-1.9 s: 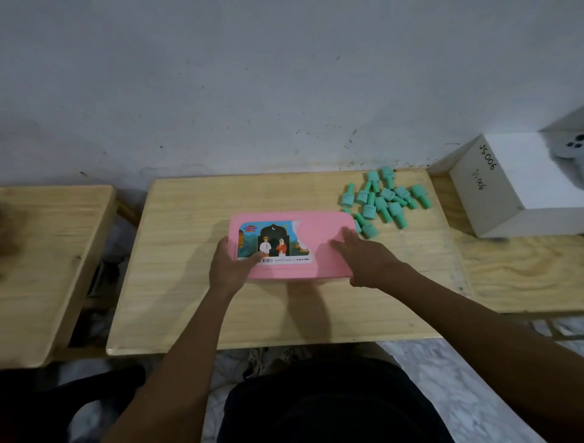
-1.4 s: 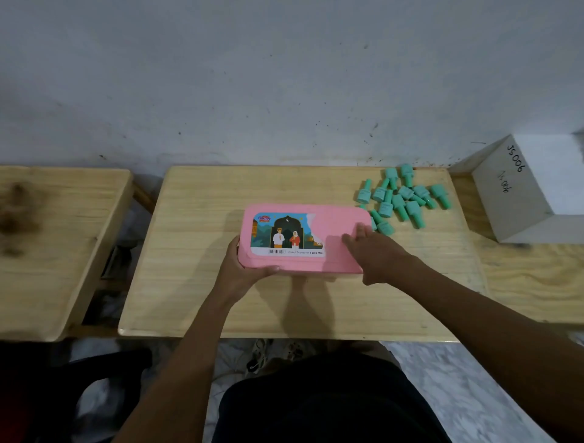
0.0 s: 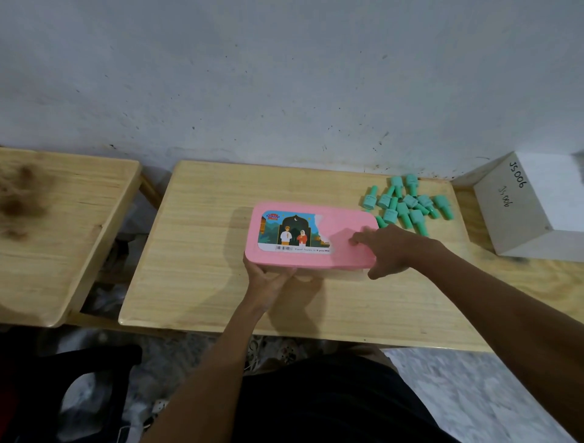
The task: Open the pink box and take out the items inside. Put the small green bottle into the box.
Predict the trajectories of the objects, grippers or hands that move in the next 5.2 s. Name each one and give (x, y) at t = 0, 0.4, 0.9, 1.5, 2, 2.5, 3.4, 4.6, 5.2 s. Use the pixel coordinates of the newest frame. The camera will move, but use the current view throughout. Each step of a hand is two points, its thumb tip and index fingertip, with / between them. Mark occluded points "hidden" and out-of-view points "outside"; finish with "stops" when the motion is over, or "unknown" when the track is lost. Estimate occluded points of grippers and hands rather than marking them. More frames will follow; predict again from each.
pink box lid: (313, 236) (313, 229) (324, 186) (273, 200) (213, 222) (215, 247) (208, 245) stops
slim gold lipstick carton: hidden hidden (336, 244) (336, 244) (336, 244) (336, 244) (335, 255) (308, 232) (308, 232)
left hand: (298, 269)/(261, 244) (298, 266)/(257, 244) (255, 242)/(252, 239) (262, 201)/(271, 200) (175, 218)/(186, 222) (177, 243)/(179, 248) (248, 232)/(240, 241) (283, 216)/(280, 208) (373, 206)/(358, 205)
right hand: (367, 274)/(349, 237) (372, 256)/(351, 230) (380, 195)/(369, 185) (292, 232)/(275, 210) (283, 276)/(282, 247) (292, 267)/(279, 262) (336, 245)/(339, 236) (377, 233)/(371, 224) (406, 232)/(402, 233)

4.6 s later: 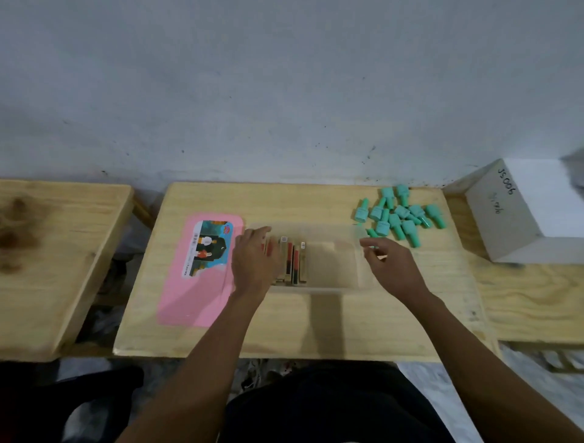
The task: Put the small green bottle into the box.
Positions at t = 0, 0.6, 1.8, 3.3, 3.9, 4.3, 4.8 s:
small green bottle: hidden (367, 241) (365, 207) (332, 236) (337, 234) stops
small green bottle: (378, 244) (378, 244) (390, 230) (349, 241) stops
left hand: (272, 238)/(269, 229) (363, 220)/(349, 219) (367, 198)/(360, 202) (338, 236)/(335, 238) (345, 234)/(340, 236) stops
right hand: (366, 250)/(361, 241) (398, 245)/(393, 245) (392, 226)/(396, 231) (353, 242)/(360, 237) (356, 242)/(361, 235) (359, 240)/(361, 232) (355, 237)/(360, 234)

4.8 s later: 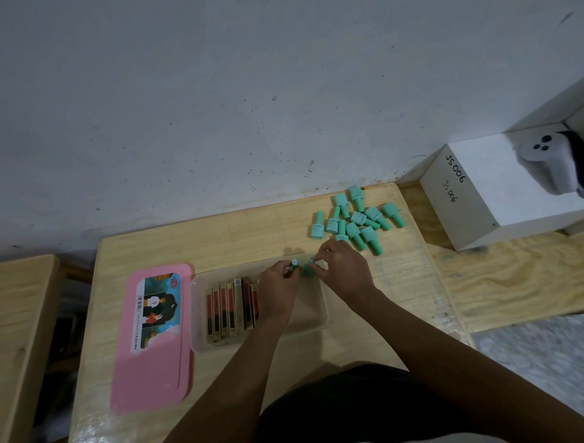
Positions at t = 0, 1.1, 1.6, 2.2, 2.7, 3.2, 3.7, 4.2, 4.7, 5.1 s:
small green bottle: (318, 227) (318, 227) (315, 221) (305, 211) (278, 242) (289, 282) (293, 279) (295, 275) stops
small green bottle: (341, 233) (341, 233) (335, 229) (351, 237) (316, 274) stops
left hand: (300, 268)/(296, 261) (314, 222)/(305, 226) (319, 231)/(309, 226) (309, 219)/(304, 211) (282, 238)/(280, 236) (294, 285)/(289, 272) (297, 283)/(296, 271) (297, 280)/(297, 269) (298, 280)/(294, 269) (300, 257)/(300, 255)
right hand: (312, 264)/(318, 258) (340, 234)/(345, 237) (333, 233)/(343, 234) (349, 232)/(354, 233) (314, 274)/(327, 275) (313, 276)/(318, 267) (312, 272)/(315, 262) (310, 273)/(315, 263) (313, 274)/(318, 263) (364, 262)/(368, 255)

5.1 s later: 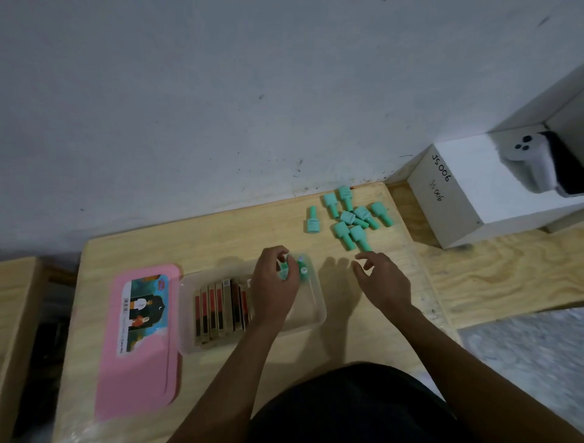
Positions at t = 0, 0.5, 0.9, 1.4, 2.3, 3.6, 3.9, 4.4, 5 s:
small green bottle: (313, 221) (313, 221) (314, 217) (314, 223) (280, 274) (285, 285) (285, 285) (287, 284) hidden
small green bottle: (343, 234) (343, 234) (336, 238) (344, 235) (298, 286) stops
left hand: (289, 256)/(288, 254) (315, 216)/(303, 217) (318, 219)/(310, 219) (317, 220)/(313, 220) (283, 277)/(279, 268) (290, 290)/(287, 278) (288, 291)/(287, 278) (294, 289)/(286, 277) (348, 228)/(346, 217)
right hand: (353, 261)/(357, 253) (348, 237)/(356, 239) (339, 244)/(349, 240) (360, 233)/(358, 248) (302, 281)/(313, 285) (300, 281)/(305, 268) (302, 270)/(304, 258) (315, 255)/(317, 250) (366, 244)/(373, 241)

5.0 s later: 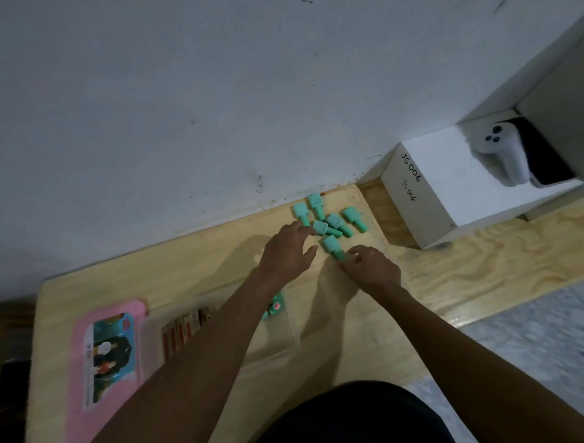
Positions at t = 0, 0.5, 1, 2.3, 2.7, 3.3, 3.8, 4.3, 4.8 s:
small green bottle: (323, 228) (330, 228) (307, 228) (257, 329) stops
small green bottle: (334, 248) (338, 245) (339, 233) (277, 316) stops
left hand: (317, 245)/(315, 231) (326, 230)/(329, 219) (315, 221)/(309, 217) (265, 334)/(259, 326) (265, 330)/(262, 319) (265, 328)/(261, 315) (266, 328)/(262, 314) (269, 328)/(258, 316) (291, 245)/(287, 245)
right hand: (339, 257)/(347, 251) (350, 248)/(352, 243) (357, 222)/(357, 236) (271, 318)/(280, 309) (277, 318)/(282, 306) (275, 318)/(283, 307) (275, 318)/(281, 305) (291, 296)/(299, 285) (337, 242)/(342, 231)

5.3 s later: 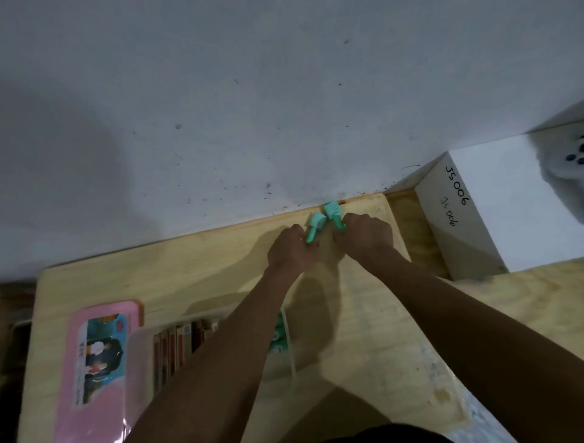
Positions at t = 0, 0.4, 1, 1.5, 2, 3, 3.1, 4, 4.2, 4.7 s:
small green bottle: (315, 226) (313, 228) (294, 253) (228, 327) (238, 394) (256, 368) (255, 368) (259, 363) (257, 368) (261, 372)
small green bottle: (334, 214) (334, 215) (333, 248) (284, 336) (272, 382) (274, 364) (274, 365) (271, 370) stops
left hand: (318, 240)/(305, 236) (307, 234)/(303, 231) (284, 242)/(286, 244) (215, 306)/(208, 323) (234, 376)/(218, 394) (266, 367)/(251, 378) (266, 367)/(253, 374) (267, 372)/(260, 363) (264, 376)/(255, 368) (265, 350)/(255, 348)
right hand: (338, 226)/(349, 225) (342, 216)/(352, 218) (345, 244)/(348, 238) (297, 330)/(293, 310) (277, 385)/(277, 365) (283, 375)/(281, 362) (282, 372)/(280, 358) (276, 363)/(272, 347) (273, 353)/(267, 337) (280, 365)/(281, 352)

